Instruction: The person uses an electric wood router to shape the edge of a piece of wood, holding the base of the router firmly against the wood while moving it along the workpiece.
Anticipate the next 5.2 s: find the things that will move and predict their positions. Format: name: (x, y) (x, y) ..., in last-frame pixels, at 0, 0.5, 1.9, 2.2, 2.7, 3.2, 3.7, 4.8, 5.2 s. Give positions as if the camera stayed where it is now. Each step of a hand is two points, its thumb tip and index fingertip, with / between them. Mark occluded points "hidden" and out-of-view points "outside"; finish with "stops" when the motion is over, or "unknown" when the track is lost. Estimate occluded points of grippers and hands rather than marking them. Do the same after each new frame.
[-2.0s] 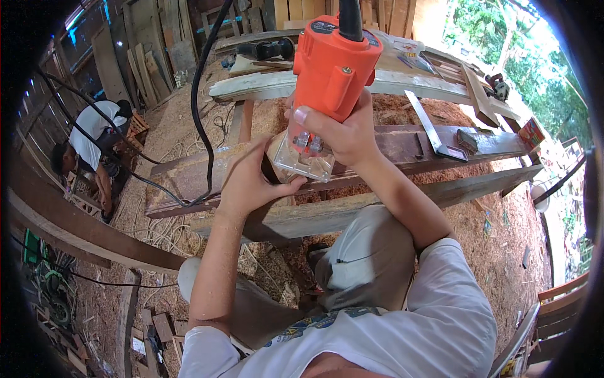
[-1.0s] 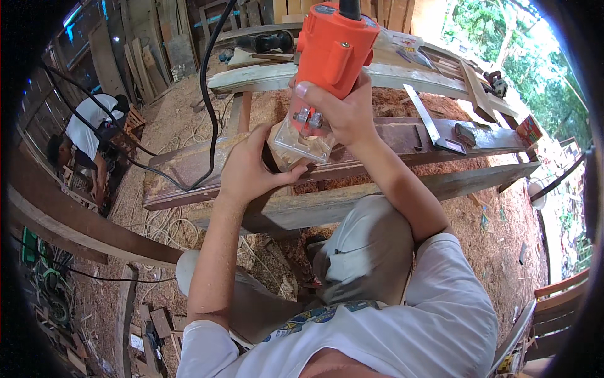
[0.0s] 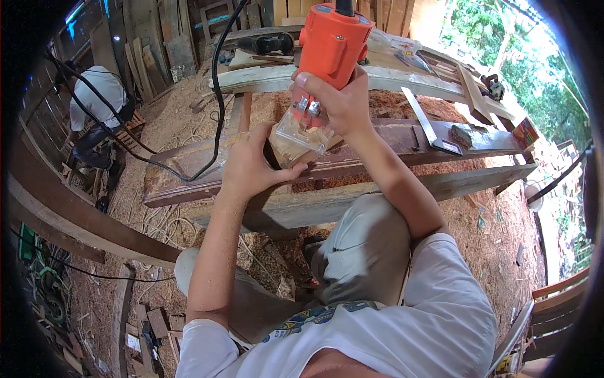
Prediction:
right hand: (301, 76)/(304, 70) (301, 73)/(306, 63) (298, 63)/(304, 47) (299, 64)/(303, 46) (299, 69)/(304, 54) (300, 70)/(304, 56) (300, 72)/(304, 59) (300, 79)/(301, 64) (299, 84)/(302, 68)

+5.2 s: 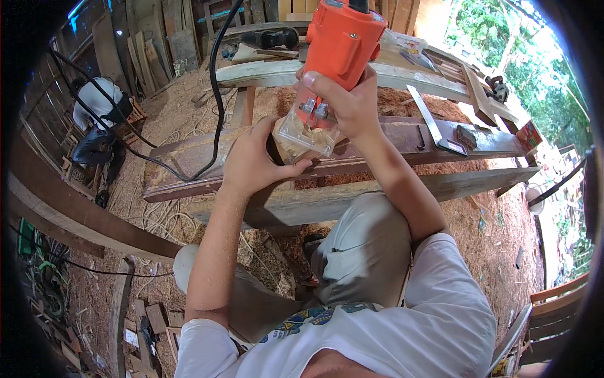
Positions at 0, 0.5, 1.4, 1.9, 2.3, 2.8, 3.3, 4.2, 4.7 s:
orange electric wood router: (335, 66) (335, 69) (335, 70) (335, 71) (337, 71) (342, 71) (354, 73) (424, 84) (418, 89)
left hand: (306, 162)/(276, 118) (308, 162)/(278, 117) (303, 163)/(279, 119) (302, 161)/(280, 119) (301, 161)/(275, 118) (303, 164)/(277, 118) (299, 160)/(274, 112) (293, 150)/(289, 112) (296, 158)/(283, 112)
right hand: (304, 78)/(308, 62) (305, 79)/(309, 72) (305, 83)/(307, 72) (305, 85)/(307, 74) (305, 85)/(309, 74) (309, 87)/(309, 63) (321, 86)/(320, 63) (392, 88)/(420, 63) (414, 87)/(404, 62)

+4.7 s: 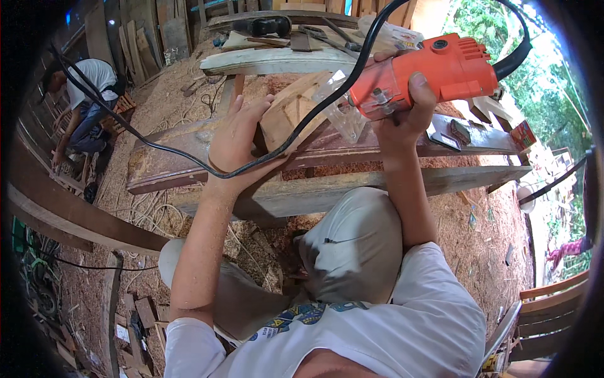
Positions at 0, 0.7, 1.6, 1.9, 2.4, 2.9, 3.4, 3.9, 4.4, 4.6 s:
orange electric wood router: (415, 79) (388, 76) (378, 83) (379, 85) (379, 94) (382, 94) (383, 96) stops
left hand: (285, 147)/(272, 99) (302, 155)/(279, 104) (303, 161)/(273, 106) stops
right hand: (412, 76)/(402, 51) (375, 76)/(359, 54) (347, 98)/(341, 57) (351, 100)/(340, 60) (358, 110)/(346, 65) (358, 114)/(345, 66) (361, 119)/(349, 68) (359, 120)/(348, 68) (362, 122)/(350, 67) (365, 118)/(348, 68)

